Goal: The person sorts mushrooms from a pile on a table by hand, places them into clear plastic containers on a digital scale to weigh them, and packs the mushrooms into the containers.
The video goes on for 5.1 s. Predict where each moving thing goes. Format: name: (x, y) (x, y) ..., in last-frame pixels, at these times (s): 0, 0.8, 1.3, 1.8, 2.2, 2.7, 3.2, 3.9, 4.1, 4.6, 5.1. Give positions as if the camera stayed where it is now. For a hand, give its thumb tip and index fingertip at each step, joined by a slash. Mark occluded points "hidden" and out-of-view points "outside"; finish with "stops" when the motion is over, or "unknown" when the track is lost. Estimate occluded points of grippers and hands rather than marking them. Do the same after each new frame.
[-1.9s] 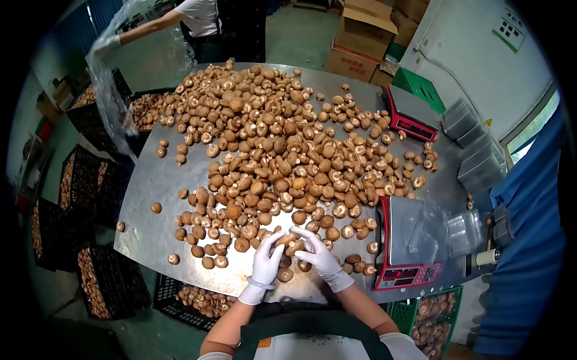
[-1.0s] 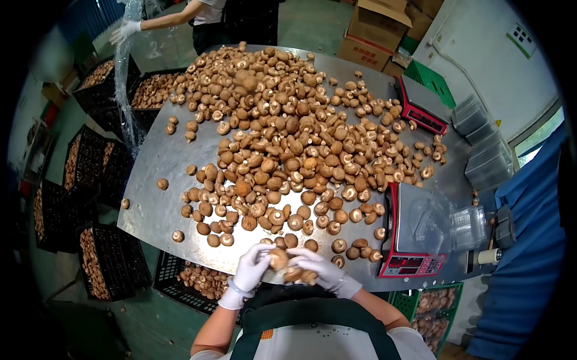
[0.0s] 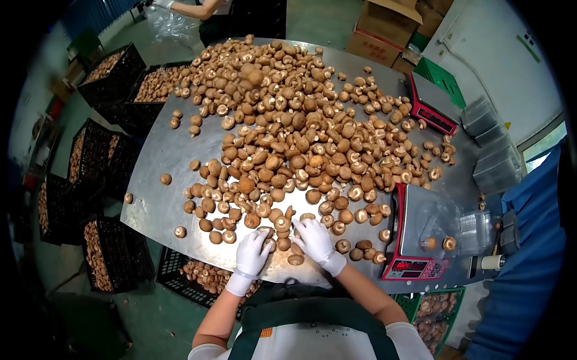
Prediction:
small handful of brown mushrooms: hidden hidden hidden (311, 248) (453, 233) (443, 236) stops
left hand: (269, 246)/(266, 230) (254, 243)/(251, 234) (270, 239)/(263, 226) (309, 249)/(311, 227) (278, 249)/(278, 232) (308, 269)/(316, 252) (262, 247)/(262, 232) (275, 241)/(269, 224) (276, 240)/(270, 222) (312, 211)/(316, 190) (328, 211)/(329, 203)
right hand: (295, 238)/(294, 221) (302, 223)/(294, 213) (290, 220)/(281, 211) (317, 238)/(308, 232) (450, 236)/(458, 225) (352, 263)/(366, 236) (297, 255)/(302, 222) (327, 200)/(333, 172) (324, 227)/(326, 203) (345, 191)/(344, 182) (348, 222)/(351, 210)

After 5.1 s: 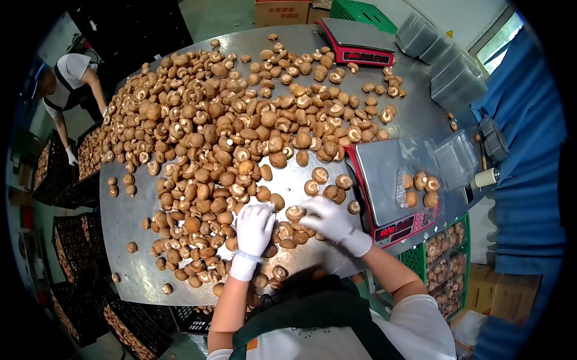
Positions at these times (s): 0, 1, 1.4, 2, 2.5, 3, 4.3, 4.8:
large handful of brown mushrooms: hidden (329, 210) (302, 241) (292, 246) (292, 238) (293, 239) (307, 234) (316, 223)
left hand: (276, 217)/(273, 208) (249, 225)/(261, 222) (285, 235)/(283, 221) (275, 256)/(293, 253) (286, 259)/(283, 245) (246, 250)/(249, 240) (206, 194)/(183, 183) (276, 235)/(275, 217)
right hand: (302, 220)/(300, 205) (326, 204)/(321, 192) (300, 225)/(289, 235) (293, 230)/(280, 223) (301, 212)/(286, 216) (294, 222)/(273, 233) (310, 215)/(288, 223) (315, 202)/(292, 210)

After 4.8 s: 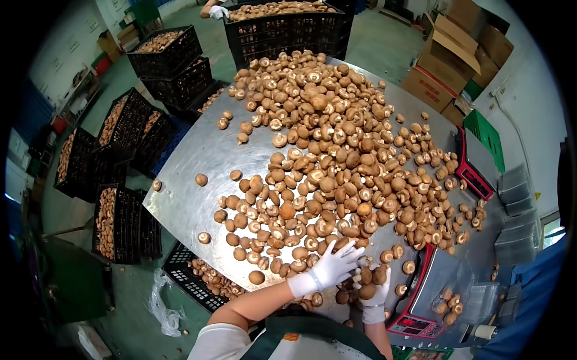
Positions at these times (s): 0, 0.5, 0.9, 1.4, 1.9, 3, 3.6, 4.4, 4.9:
large handful of brown mushrooms: (370, 282) (360, 284) (354, 287) (327, 268) (282, 257) (450, 306) stops
brown mushroom with pale stem: hidden hidden hidden hidden hidden hidden (445, 319) (472, 311) (403, 338)
left hand: (345, 271)/(355, 258) (245, 210)/(241, 194) (251, 220)/(245, 207) (272, 228)/(261, 219) (251, 249)/(267, 240) (445, 310)/(458, 299) (341, 330)/(354, 315) (410, 315)/(420, 300) (415, 328)/(418, 332)
right hand: (389, 267)/(371, 261) (382, 270)/(364, 265) (377, 275)/(355, 273) (326, 260)/(316, 247) (279, 277)/(287, 238) (451, 317)/(463, 304) (459, 312)/(461, 306) (473, 315)/(472, 312) (451, 306)/(460, 297)

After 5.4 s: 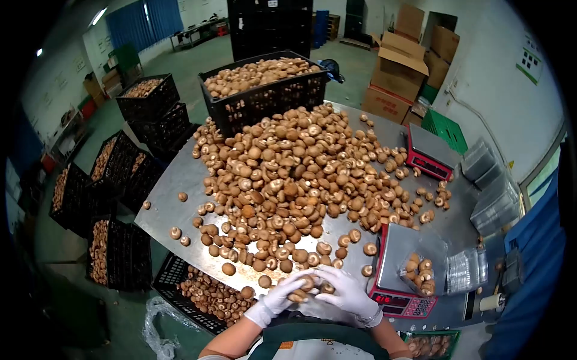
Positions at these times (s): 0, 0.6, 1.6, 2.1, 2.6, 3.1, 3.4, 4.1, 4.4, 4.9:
large brown mushroom: hidden hidden hidden (288, 220) (273, 236) (279, 240) (286, 242) (408, 285) (435, 278) (436, 278)
large brown mushroom: hidden hidden hidden hidden (228, 169) (233, 173) (268, 215) (362, 249) (401, 260) (425, 265)
left hand: (301, 281)/(310, 272) (204, 253)/(200, 241) (257, 164)/(257, 157) (264, 197)/(273, 193) (233, 171)/(226, 162) (239, 174)/(234, 168) (262, 206)/(269, 204) (362, 247)/(368, 237) (405, 259)/(406, 250) (427, 273)/(433, 257)
right hand: (319, 296)/(319, 274) (285, 205)/(291, 184) (290, 204)/(290, 193) (284, 201)/(274, 201) (266, 216)/(256, 220) (273, 219)/(263, 222) (282, 217)/(279, 207) (427, 271)/(428, 257) (455, 268)/(450, 258) (466, 281)/(456, 275)

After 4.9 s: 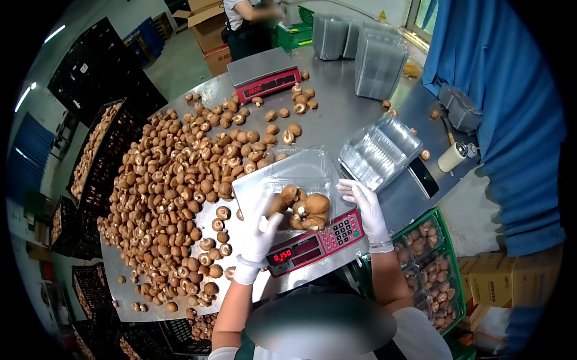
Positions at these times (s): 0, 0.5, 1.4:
clear plastic clamshell container: (298, 191) (298, 191) (323, 206)
small handful of brown mushrooms: (298, 212) (298, 212) (329, 209)
small handful of brown mushrooms: (298, 202) (298, 202) (328, 199)
large handful of brown mushrooms: (298, 209) (298, 209) (329, 209)
large brown mushroom: (316, 203) (316, 203) (347, 192)
large brown mushroom: (275, 208) (289, 211) (323, 219)
left hand: (278, 218)/(269, 196) (226, 229)/(226, 216) (309, 245)/(305, 241)
right hand: (357, 184)/(342, 182) (349, 172)/(347, 162) (360, 226)/(356, 226)

